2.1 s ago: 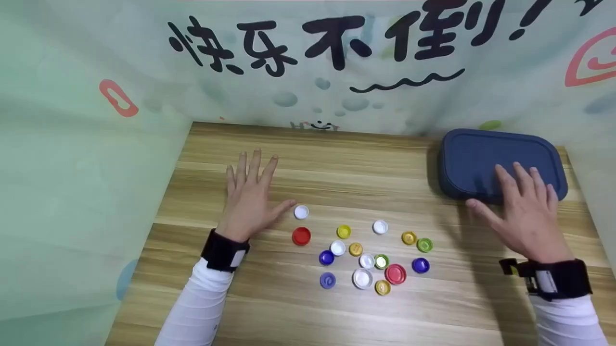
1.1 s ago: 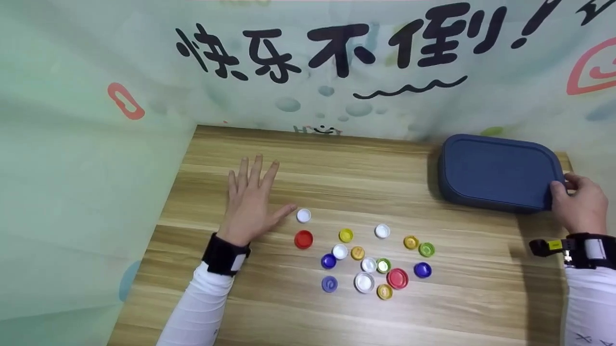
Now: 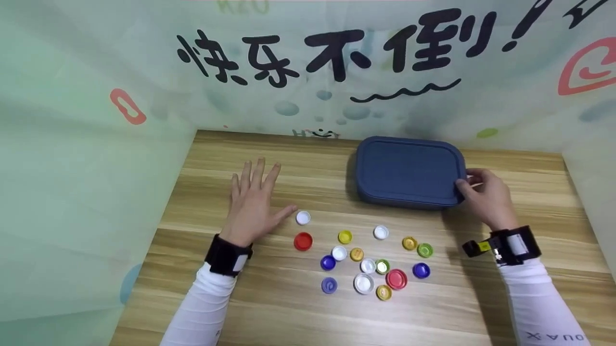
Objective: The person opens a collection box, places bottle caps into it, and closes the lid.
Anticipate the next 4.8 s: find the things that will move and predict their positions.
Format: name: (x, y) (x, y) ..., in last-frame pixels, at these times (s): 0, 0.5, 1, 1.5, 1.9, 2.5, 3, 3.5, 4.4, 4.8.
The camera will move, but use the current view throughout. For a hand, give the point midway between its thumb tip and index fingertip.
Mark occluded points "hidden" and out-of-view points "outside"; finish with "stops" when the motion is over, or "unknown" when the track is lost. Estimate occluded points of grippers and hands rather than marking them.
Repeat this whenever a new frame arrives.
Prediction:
dark blue plastic box: (407, 203) (377, 202) (366, 202) (365, 203) (365, 176) stops
dark blue box lid: (411, 171) (379, 171) (368, 171) (368, 171) (369, 171) (369, 170) (365, 167) (376, 167) (463, 178) (494, 185)
left hand: (285, 178) (290, 177) (311, 163) (316, 162) (317, 162) (316, 163) (311, 161) (317, 164) (298, 176) (283, 186)
right hand: (461, 168) (428, 169) (415, 169) (414, 169) (415, 169) (416, 167) (415, 166) (426, 166) (521, 176) (552, 184)

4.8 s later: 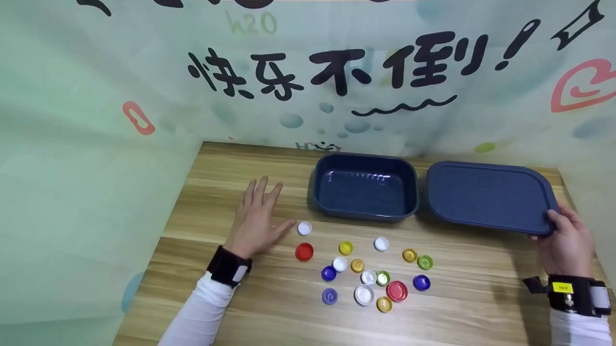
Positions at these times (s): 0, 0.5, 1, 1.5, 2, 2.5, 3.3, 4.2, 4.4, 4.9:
dark blue box lid: (492, 197) (485, 203) (481, 204) (474, 203) stops
white bottle cap: (381, 243) (381, 243) (381, 243) (381, 243) (381, 243) (381, 243) (380, 231) (372, 186) (362, 187) (362, 187)
left hand: (286, 195) (284, 198) (288, 200) (295, 203) (337, 221) (370, 238) (372, 224) (366, 183) (361, 180) (354, 210)
right hand: (548, 197) (538, 201) (533, 206) (520, 199) (431, 215) (383, 237) (379, 228) (371, 181) (372, 176) (362, 210)

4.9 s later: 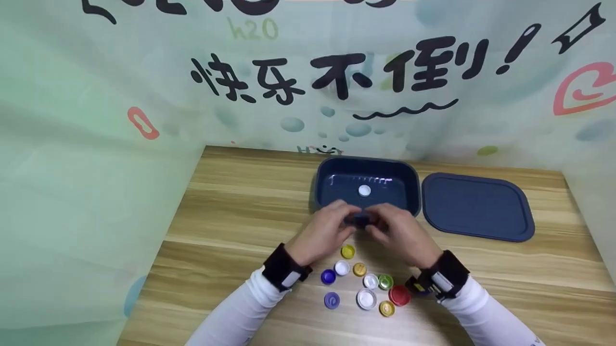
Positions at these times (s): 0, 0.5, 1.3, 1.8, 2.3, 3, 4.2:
yellow bottle cap: (347, 251) (347, 251) (356, 227) (357, 200) (351, 189) stops
white bottle cap: (305, 231) (305, 231) (305, 231) hidden hidden hidden (336, 219)
left hand: (356, 213) (339, 238) (349, 220) (351, 195) (347, 183) (323, 202) (336, 212)
right hand: (364, 214) (350, 244) (355, 224) (357, 195) (359, 184) (344, 210) (339, 215)

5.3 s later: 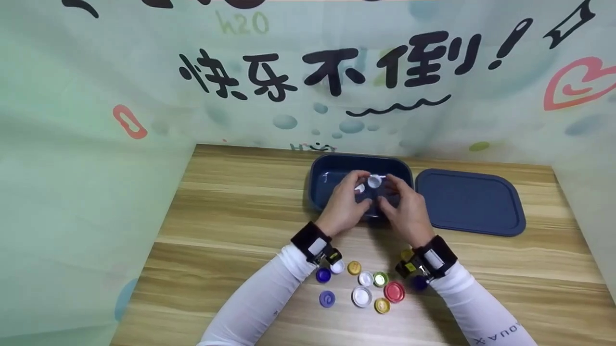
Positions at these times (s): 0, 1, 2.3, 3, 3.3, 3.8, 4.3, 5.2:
white bottle cap: (337, 267) (337, 267) (341, 207) (338, 180) (335, 174) (328, 180) stops
left hand: (367, 180) (334, 253) (337, 203) (333, 178) (330, 174) (326, 172) (319, 187) (295, 247)
right hand: (380, 179) (339, 257) (343, 203) (341, 176) (341, 172) (341, 174) (330, 190) (302, 245)

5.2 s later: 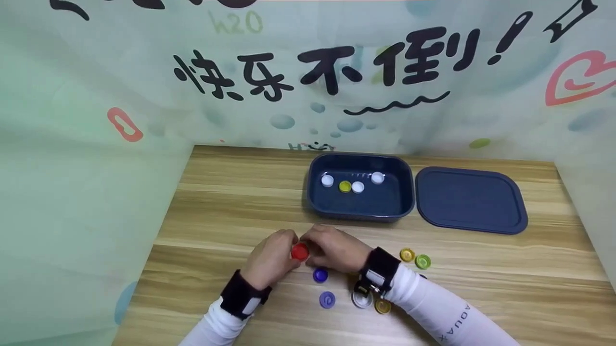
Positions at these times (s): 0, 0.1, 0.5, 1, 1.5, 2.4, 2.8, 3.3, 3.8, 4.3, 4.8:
red bottle cap: (299, 252) (300, 252) (302, 247) (320, 223) (359, 190) (368, 199) stops
gold bottle cap: (354, 269) (354, 269) (354, 269) (354, 269) (354, 269) (354, 269) (354, 269) (354, 269) (354, 266) (355, 260) (367, 233)
left hand: (295, 248) (295, 249) (297, 243) (315, 217) (351, 185) (373, 180) (365, 204) (348, 248) (349, 261) (351, 255) (362, 227)
right hand: (302, 246) (301, 247) (302, 241) (322, 218) (361, 185) (391, 177) (373, 201) (360, 248) (356, 262) (355, 257) (367, 231)

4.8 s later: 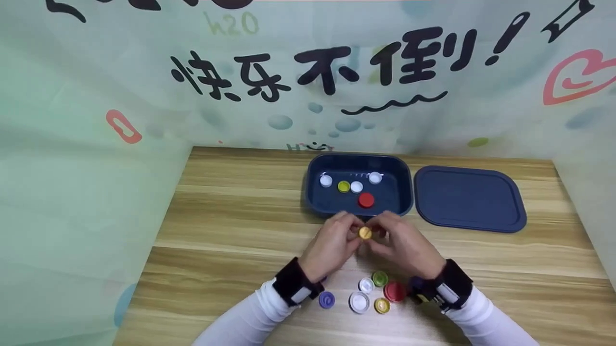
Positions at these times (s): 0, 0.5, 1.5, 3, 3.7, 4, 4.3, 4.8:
gold bottle cap: (365, 233) (386, 198) (384, 187) stops
gold bottle cap: (405, 254) (405, 254) (405, 254) (400, 221) (394, 193) (388, 195) stops
left hand: (360, 227) (381, 194) (395, 224) (396, 216) (389, 189) (386, 186) (393, 193) (411, 235)
right hand: (365, 231) (387, 193) (405, 222) (401, 218) (397, 189) (401, 188) (410, 200) (425, 241)

